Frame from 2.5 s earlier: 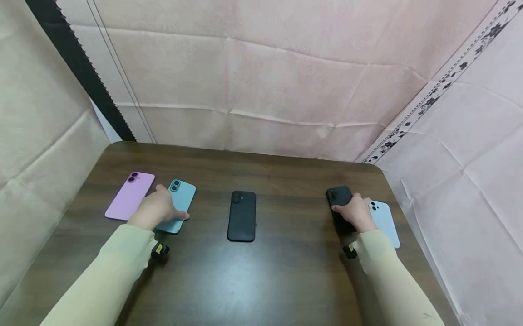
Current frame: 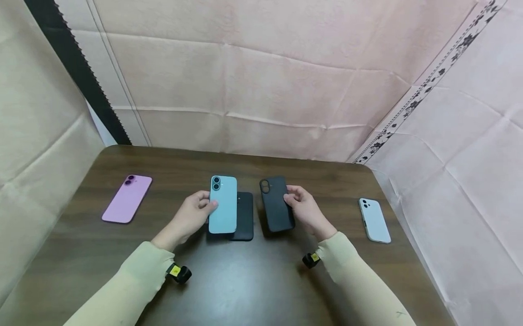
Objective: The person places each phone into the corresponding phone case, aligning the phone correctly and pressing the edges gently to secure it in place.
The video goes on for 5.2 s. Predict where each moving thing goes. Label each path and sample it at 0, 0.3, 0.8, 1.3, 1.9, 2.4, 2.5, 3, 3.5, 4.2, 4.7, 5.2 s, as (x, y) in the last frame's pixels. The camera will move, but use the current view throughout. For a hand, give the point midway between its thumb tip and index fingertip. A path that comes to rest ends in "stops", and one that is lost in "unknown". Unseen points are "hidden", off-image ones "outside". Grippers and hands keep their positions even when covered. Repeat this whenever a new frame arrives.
teal phone: (223, 205) (232, 205) (238, 207) (240, 208) (241, 210) (245, 211) (245, 211) (246, 211) (246, 210) (246, 209) (246, 210) (248, 215)
black phone case: (277, 204) (272, 204) (264, 204) (261, 208) (253, 210) (249, 210) (249, 209) (248, 209) (247, 210) (246, 209) (246, 210) (248, 215)
left hand: (215, 199) (222, 200) (228, 202) (231, 203) (233, 204) (236, 205) (235, 204) (238, 204) (235, 205) (233, 204) (233, 205) (237, 209)
right hand: (283, 191) (278, 191) (270, 191) (266, 200) (259, 203) (255, 201) (255, 201) (255, 201) (256, 199) (256, 199) (256, 199) (260, 195)

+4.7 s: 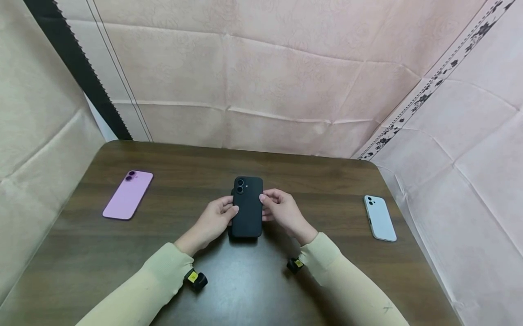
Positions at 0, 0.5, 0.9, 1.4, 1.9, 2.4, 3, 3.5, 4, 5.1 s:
teal phone: (248, 207) (250, 212) (251, 214) (252, 214) (254, 215) (251, 210) (247, 214) (247, 219) (247, 220) (249, 211)
black phone case: (248, 207) (250, 212) (251, 214) (252, 214) (254, 215) (251, 210) (247, 214) (247, 219) (247, 220) (249, 211)
left hand: (235, 202) (238, 206) (240, 206) (242, 208) (244, 210) (241, 204) (233, 188) (234, 193) (233, 194) (237, 200)

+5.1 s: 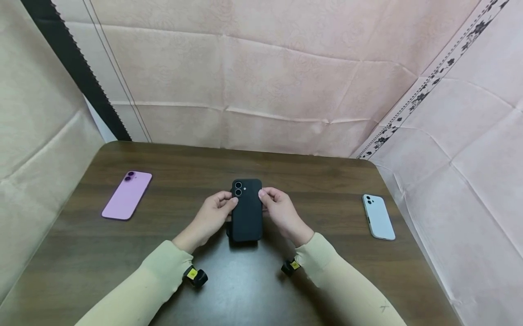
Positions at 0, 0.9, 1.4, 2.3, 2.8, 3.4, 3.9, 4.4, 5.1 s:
teal phone: (247, 210) (245, 205) (249, 199) (240, 190) (242, 189) (242, 189) (241, 190) (247, 195) (248, 199)
black phone case: (247, 210) (245, 205) (249, 199) (240, 190) (242, 189) (242, 189) (241, 190) (247, 195) (248, 199)
right hand: (255, 194) (253, 201) (257, 195) (250, 205) (251, 203) (251, 203) (250, 205) (253, 196) (254, 200)

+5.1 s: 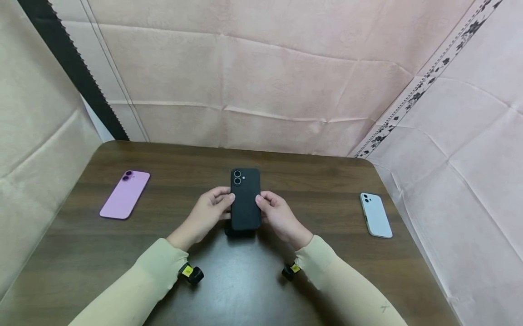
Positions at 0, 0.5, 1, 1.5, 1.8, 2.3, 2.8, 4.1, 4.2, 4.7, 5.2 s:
teal phone: (246, 198) (243, 204) (248, 197) (244, 193) (240, 191) (242, 198) (253, 208) (269, 209) (271, 209) (276, 208) (277, 211)
black phone case: (246, 198) (243, 204) (248, 197) (244, 193) (240, 191) (242, 198) (253, 208) (269, 209) (271, 209) (276, 208) (277, 211)
left hand: (233, 195) (230, 194) (237, 208) (233, 203) (230, 202) (228, 194) (241, 203) (260, 208) (262, 210) (269, 209) (271, 212)
right hand: (252, 199) (249, 203) (255, 199) (249, 202) (247, 209) (250, 215) (262, 203) (279, 204) (279, 204) (282, 205) (283, 206)

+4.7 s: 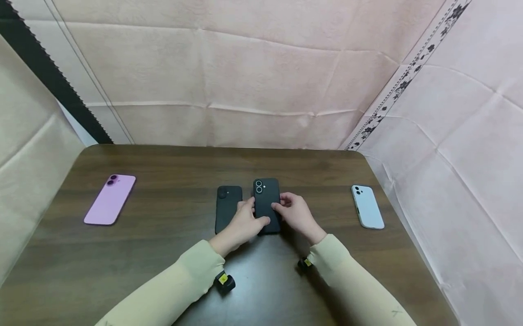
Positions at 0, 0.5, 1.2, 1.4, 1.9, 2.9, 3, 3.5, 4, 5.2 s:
left hand: (259, 207) (261, 210) (261, 212) (260, 212) (260, 213) (260, 212) (260, 212) (219, 195) (160, 189) (108, 199)
right hand: (272, 202) (274, 204) (272, 205) (272, 206) (272, 207) (275, 206) (275, 206) (291, 197) (322, 194) (356, 205)

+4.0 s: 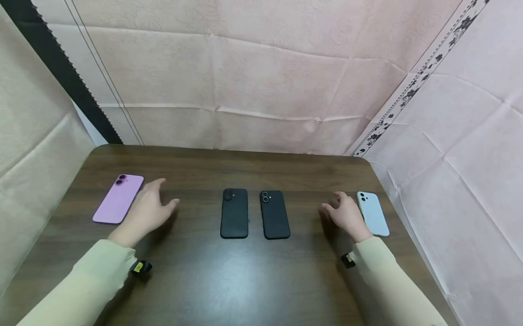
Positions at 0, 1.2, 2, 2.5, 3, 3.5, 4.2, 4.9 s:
purple phone: (119, 198) (120, 199) (120, 197) (122, 193) (139, 204) (153, 202) (166, 203) (170, 204)
light blue phone case: (373, 214) (373, 214) (371, 213) (371, 213) (370, 212) (367, 210) (354, 207) (340, 202)
left hand: (168, 189) (118, 198) (116, 195) (120, 196) (130, 199) (148, 198) (163, 198) (168, 199)
right hand: (327, 199) (361, 211) (368, 209) (368, 209) (370, 211) (369, 209) (361, 200) (346, 194)

